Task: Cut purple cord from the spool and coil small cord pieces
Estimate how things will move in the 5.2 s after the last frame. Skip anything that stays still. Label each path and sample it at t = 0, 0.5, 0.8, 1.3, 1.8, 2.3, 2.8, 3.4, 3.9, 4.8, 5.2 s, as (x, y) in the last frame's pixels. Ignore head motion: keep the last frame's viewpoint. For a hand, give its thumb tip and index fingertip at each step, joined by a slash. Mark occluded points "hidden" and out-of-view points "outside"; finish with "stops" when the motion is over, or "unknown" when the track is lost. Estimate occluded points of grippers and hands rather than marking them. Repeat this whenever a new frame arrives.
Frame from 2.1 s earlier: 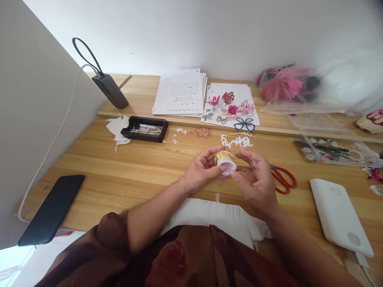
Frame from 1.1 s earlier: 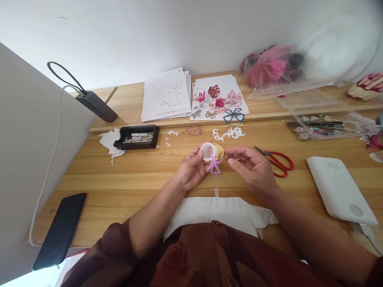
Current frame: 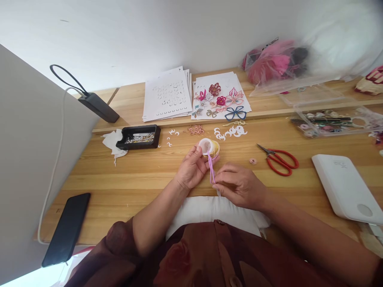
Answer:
white spool with yellow and purple cord: (208, 148) (217, 154) (215, 153) (219, 156) (215, 153) (216, 153) (216, 153) (219, 156) (223, 159) (229, 151) (228, 152)
left hand: (204, 145)/(206, 145) (214, 155)/(213, 147) (213, 152)/(212, 148) (218, 159)/(214, 149) (214, 153)/(211, 147) (213, 153)/(212, 147) (213, 152)/(212, 146) (222, 166)/(218, 145) (227, 171)/(222, 146) (213, 154)/(213, 142) (213, 154)/(213, 144)
right hand: (216, 184)/(213, 185) (221, 164)/(223, 165) (226, 158)/(228, 163) (223, 160)/(226, 166) (231, 152)/(235, 160) (233, 153)/(239, 160) (236, 152)/(241, 158) (229, 154)/(234, 160) (228, 157)/(224, 149) (235, 148)/(230, 147) (235, 150)/(231, 147)

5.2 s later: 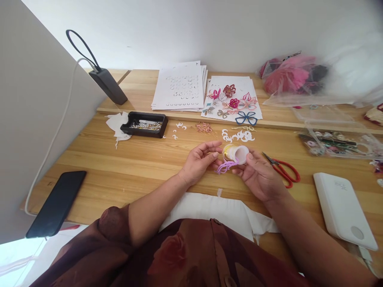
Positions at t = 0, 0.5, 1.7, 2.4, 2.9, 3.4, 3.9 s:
white spool with yellow and purple cord: (236, 155) (244, 151) (237, 157) stops
white tissue: (119, 125) (119, 125) (122, 125) (117, 126) (113, 127) (132, 135) (230, 180)
left hand: (222, 153)/(221, 144) (212, 146)/(213, 139) (123, 122)/(121, 123) (114, 125)/(111, 124) (108, 124)/(107, 124) (132, 130)/(127, 127) (229, 164)/(221, 158)
right hand: (244, 154)/(240, 150) (253, 148)/(247, 148) (247, 152)/(241, 150) stops

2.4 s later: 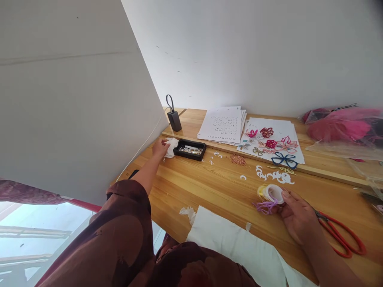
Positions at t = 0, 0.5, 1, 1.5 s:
white tissue: (171, 146) (170, 147) (189, 157) (275, 210)
left hand: (170, 145)/(168, 144) (168, 144)/(167, 144) (189, 153)/(186, 151) (258, 190)/(253, 186)

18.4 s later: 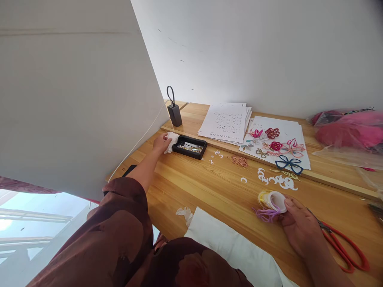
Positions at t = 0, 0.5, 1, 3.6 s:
left hand: (172, 141)/(170, 138) (170, 144)/(172, 139) (173, 149)/(177, 146) (260, 158)/(279, 175)
right hand: (283, 199)/(276, 195) (282, 199)/(277, 196) (282, 198)/(276, 196) (290, 201)/(281, 196)

